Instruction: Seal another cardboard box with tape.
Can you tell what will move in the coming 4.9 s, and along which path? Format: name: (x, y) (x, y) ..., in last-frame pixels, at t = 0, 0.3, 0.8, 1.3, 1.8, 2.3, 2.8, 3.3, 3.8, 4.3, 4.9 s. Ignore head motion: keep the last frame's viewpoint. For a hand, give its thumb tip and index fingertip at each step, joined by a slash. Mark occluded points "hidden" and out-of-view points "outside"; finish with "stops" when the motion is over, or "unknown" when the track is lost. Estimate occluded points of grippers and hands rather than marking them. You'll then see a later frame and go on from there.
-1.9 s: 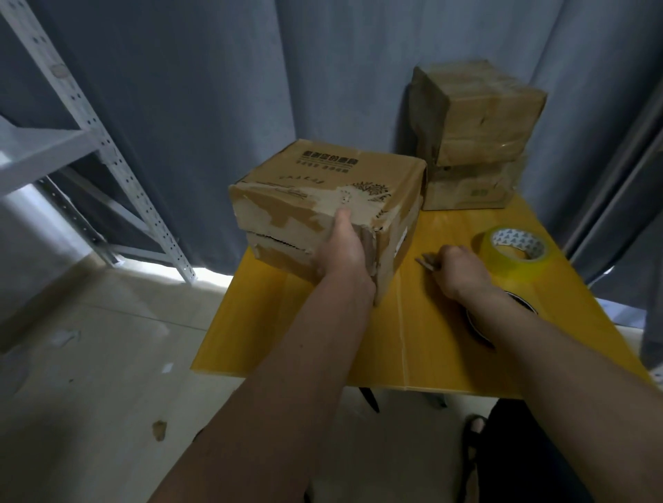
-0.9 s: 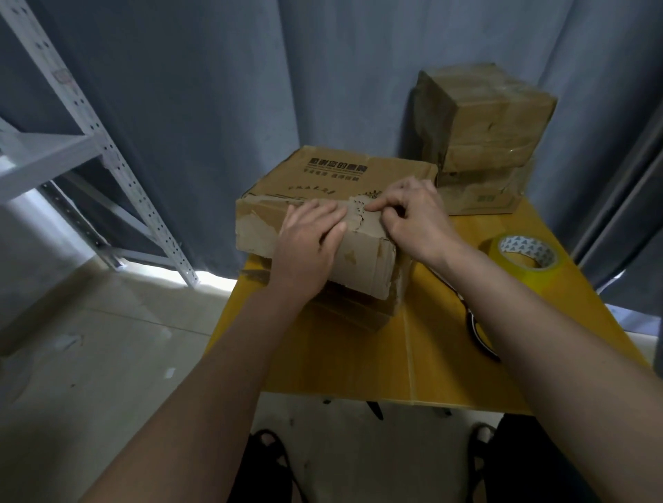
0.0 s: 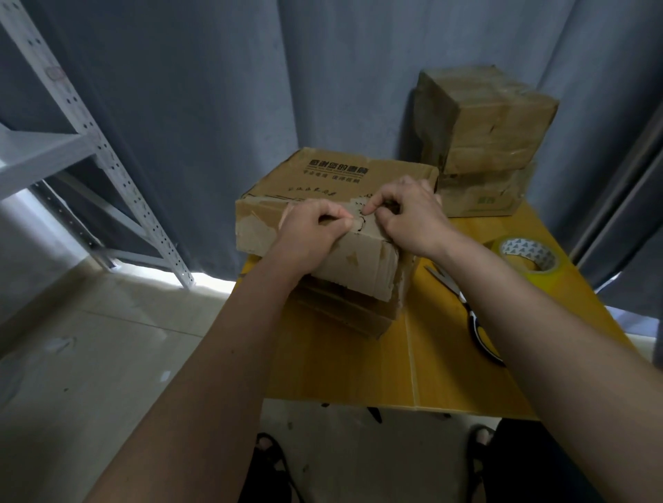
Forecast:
left hand: (354, 219)/(357, 219) (352, 213)/(352, 227) (355, 222)/(360, 213) (350, 215)/(352, 219) (352, 215)/(350, 220) (352, 211)/(345, 221) (352, 208)/(351, 216) (346, 205)/(342, 212) (340, 209)/(343, 210) (339, 221)/(339, 213) (342, 216)/(342, 216)
right hand: (373, 206)/(361, 210) (365, 209)/(359, 211) (376, 203)/(363, 210) (377, 204)/(365, 207) (352, 213)/(357, 213) (366, 200)/(357, 186) (357, 194)/(360, 196) (355, 193)/(354, 197) (350, 230)/(354, 230) (355, 220)/(366, 218) (356, 216)/(366, 224)

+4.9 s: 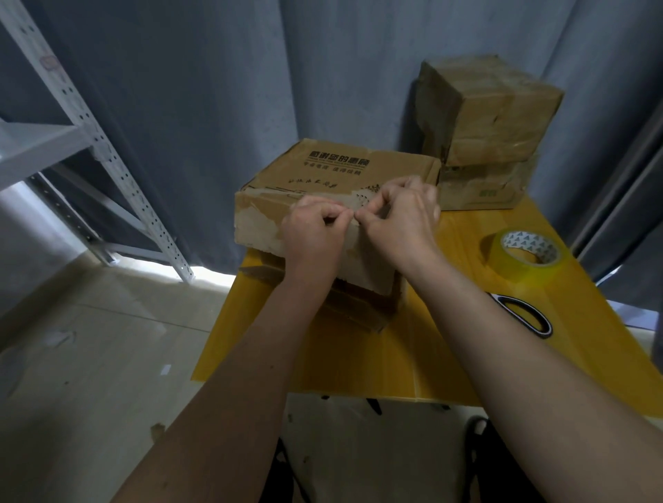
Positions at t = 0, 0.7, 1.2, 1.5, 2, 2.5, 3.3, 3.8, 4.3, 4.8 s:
yellowish packing tape roll: (525, 256) (525, 256) (530, 248) (533, 255) (578, 177) (590, 166) (484, 137) (444, 159) (444, 166) (415, 167)
left hand: (344, 208)/(343, 208) (349, 202)/(347, 206) (487, 241)/(490, 230) (494, 271)/(490, 244) (493, 209)/(472, 157) (458, 162)/(459, 160) (368, 139)/(378, 150) (325, 158)/(336, 172) (325, 155)/(327, 182) (334, 173)/(317, 169)
right hand: (358, 208)/(369, 216) (400, 203)/(404, 185) (503, 258)/(533, 240) (511, 271)/(518, 258) (514, 215)/(524, 207) (482, 195)/(494, 188) (460, 145)/(498, 120) (464, 167)/(474, 145) (457, 159)/(439, 107) (402, 148)/(394, 100)

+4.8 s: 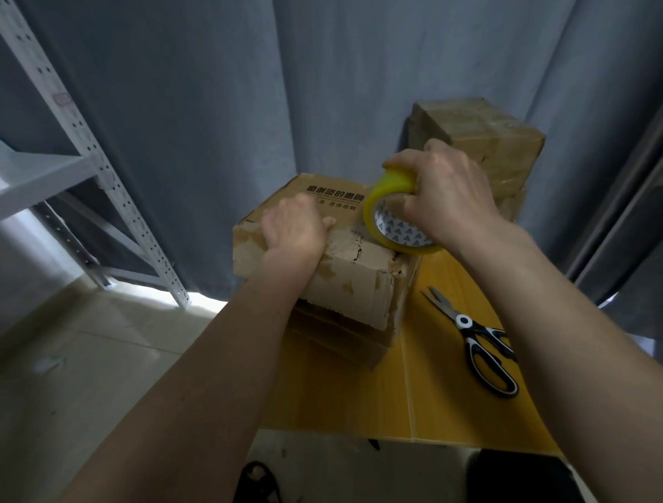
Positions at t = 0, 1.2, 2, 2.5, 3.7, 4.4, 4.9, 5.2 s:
yellowish packing tape roll: (405, 212) (408, 208) (461, 242) (457, 271) (440, 307) (438, 299) stops
left hand: (330, 208)/(314, 204) (406, 268)/(349, 219) (413, 280)/(352, 222) (420, 277)/(409, 234) (419, 257)/(411, 231) (405, 252)/(394, 222) (404, 242)/(388, 227) (404, 276)/(360, 239)
right hand: (394, 190)/(385, 145) (413, 190)/(433, 145) (481, 225)/(478, 183) (475, 269)/(482, 235) (457, 307)/(459, 278) (432, 291)/(423, 293) (426, 295)/(418, 292) (437, 298)/(425, 300)

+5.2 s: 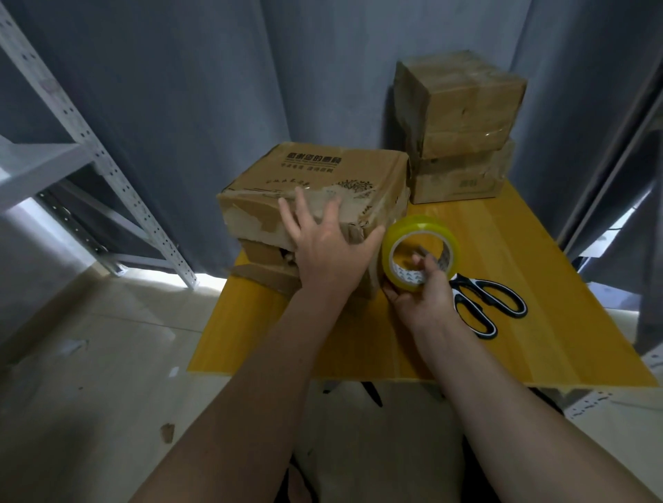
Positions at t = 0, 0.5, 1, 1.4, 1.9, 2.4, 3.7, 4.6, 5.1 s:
worn cardboard box with black print: (314, 217) (314, 214) (321, 215) (316, 214) (311, 215) (346, 170) (316, 194) (328, 187) (332, 184)
yellowish packing tape roll: (418, 253) (412, 252) (417, 252) (414, 247) (405, 234) (391, 67) (304, 81) (362, 74) (376, 70)
left hand: (383, 230)/(341, 198) (366, 214)/(337, 198) (288, 177)/(238, 157) (261, 186)/(233, 185) (240, 186)/(237, 206) (258, 228)/(299, 244) (334, 180)/(228, 115) (345, 164)/(266, 116) (352, 161)/(285, 112)
right hand: (420, 253)/(409, 255) (392, 262)/(392, 255) (414, 256)/(402, 259) (394, 258)/(397, 252) (394, 243)/(392, 240) (411, 69)/(403, 87) (310, 51)/(331, 72) (370, 35)/(373, 67) (382, 44)/(378, 64)

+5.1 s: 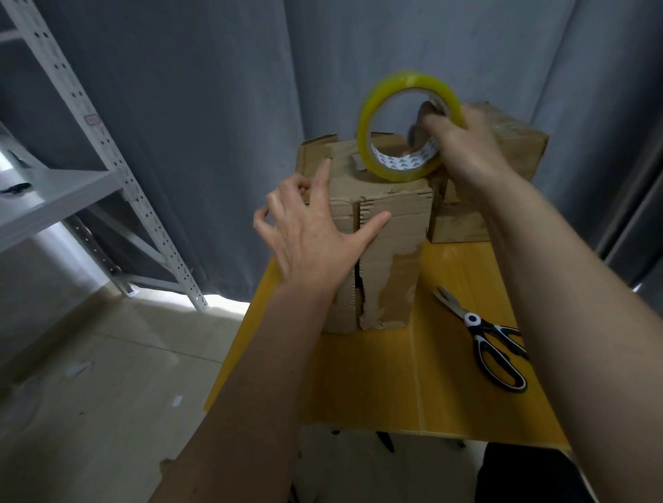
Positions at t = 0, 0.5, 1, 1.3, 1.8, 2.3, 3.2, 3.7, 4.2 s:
worn cardboard box with black print: (364, 230) (360, 228) (360, 226) (362, 226) (366, 225) (365, 225) (373, 222) (358, 214) (365, 266)
yellowish packing tape roll: (410, 127) (413, 122) (425, 120) (445, 125) (471, 144) (463, 175) (471, 172) (428, 114) (274, 223)
left hand: (385, 210)/(322, 162) (383, 204)/(302, 167) (382, 203)/(302, 163) (385, 205)/(305, 162) (386, 202)/(317, 169) (386, 204)/(332, 176) (388, 192)/(339, 175) (332, 183)/(294, 184) (259, 309)/(270, 322)
right hand: (418, 105)/(411, 121) (427, 111)/(420, 115) (419, 135)/(422, 138) (441, 145)/(428, 143) (472, 170)/(473, 151) (454, 206)/(461, 187) (464, 198)/(470, 185) (407, 148)/(410, 157) (284, 226)/(307, 212)

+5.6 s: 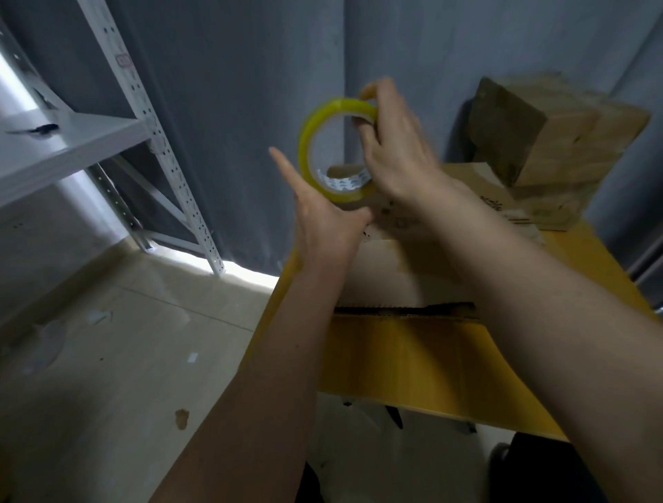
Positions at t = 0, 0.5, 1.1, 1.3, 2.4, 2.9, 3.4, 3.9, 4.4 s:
worn cardboard box with black print: (425, 241) (435, 238) (437, 235) (437, 234) (439, 233) (437, 236) (437, 234) (442, 236) (448, 236)
yellowish packing tape roll: (343, 149) (305, 156) (292, 163) (290, 166) (273, 178) (263, 179) (275, 174) (285, 170) (304, 163)
left hand: (375, 201)/(272, 151) (355, 175)/(256, 163) (339, 169)/(255, 179) (336, 171)/(253, 183) (315, 169)/(249, 204) (303, 168)/(238, 210) (321, 168)/(244, 208) (333, 165)/(246, 204) (360, 169)/(261, 186)
right hand: (360, 113)/(363, 97) (382, 164)/(358, 165) (350, 209)/(337, 202) (346, 215)/(330, 199) (341, 206)/(359, 211) (337, 206)/(357, 220) (339, 209)/(351, 210) (361, 212)/(348, 189) (372, 193)/(352, 172)

